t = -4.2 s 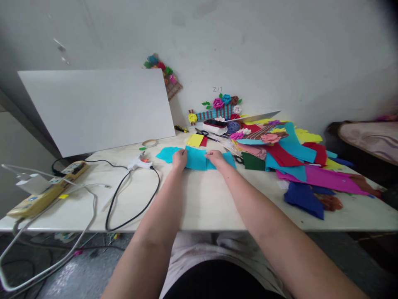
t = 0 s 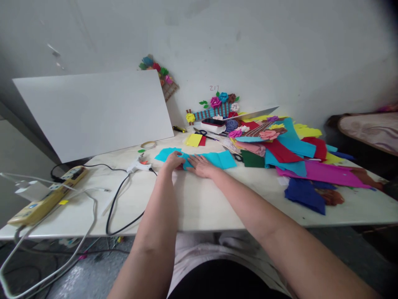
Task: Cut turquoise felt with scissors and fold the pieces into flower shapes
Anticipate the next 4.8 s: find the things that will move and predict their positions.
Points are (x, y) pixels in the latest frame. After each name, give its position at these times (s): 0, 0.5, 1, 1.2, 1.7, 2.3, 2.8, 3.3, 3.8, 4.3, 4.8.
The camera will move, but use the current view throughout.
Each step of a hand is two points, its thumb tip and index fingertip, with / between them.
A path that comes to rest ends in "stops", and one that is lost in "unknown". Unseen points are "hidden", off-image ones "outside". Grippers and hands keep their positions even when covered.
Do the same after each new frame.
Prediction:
left hand: (184, 162)/(182, 154) (187, 159)/(179, 153) (184, 160)/(183, 160) (185, 158)/(184, 160) (184, 157)/(183, 158) (191, 158)/(185, 160) (189, 158)/(183, 154) (189, 158)/(188, 154) (190, 151)/(187, 153) (194, 158)/(191, 158) (193, 155)/(193, 156)
right hand: (186, 168)/(187, 158) (186, 168)/(188, 158) (186, 168)/(189, 158) (186, 168)/(188, 158) (191, 164)/(191, 157) (195, 165)/(194, 157) (194, 165)/(193, 157) (193, 165)/(192, 156) (190, 165)/(190, 155) (191, 165)/(194, 153) (194, 163)/(196, 151)

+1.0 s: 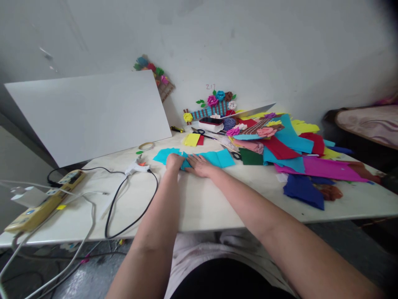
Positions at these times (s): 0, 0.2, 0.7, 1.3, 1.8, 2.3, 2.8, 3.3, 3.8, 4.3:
left hand: (183, 160)/(182, 160) (184, 159)/(182, 161) (182, 158)/(182, 158) (189, 158)/(184, 160) (188, 158)/(182, 155) (187, 158)/(186, 154) (188, 151)/(185, 153) (193, 158)/(190, 158) (192, 154)/(191, 156) unknown
right hand: (185, 168)/(187, 158) (185, 168)/(187, 158) (189, 164)/(189, 157) (194, 164)/(192, 156) (192, 165)/(192, 156) (191, 165)/(190, 156) (189, 165)/(189, 155) (189, 165)/(192, 152) (192, 163)/(194, 150) (195, 164)/(195, 151)

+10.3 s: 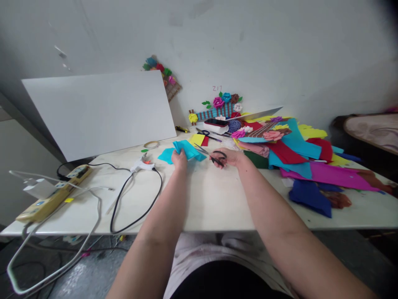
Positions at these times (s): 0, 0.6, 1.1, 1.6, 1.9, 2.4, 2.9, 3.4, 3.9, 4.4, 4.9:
black-handled scissors: (211, 157) (209, 161) (205, 159) (202, 157) stops
right hand: (209, 155)/(210, 160) (205, 160)/(209, 166) (200, 158)/(203, 163) (199, 157)/(201, 163) (198, 156)/(200, 162) (198, 155)/(200, 162) (198, 154)/(200, 162) (198, 154)/(200, 162) (197, 158)/(200, 162) stops

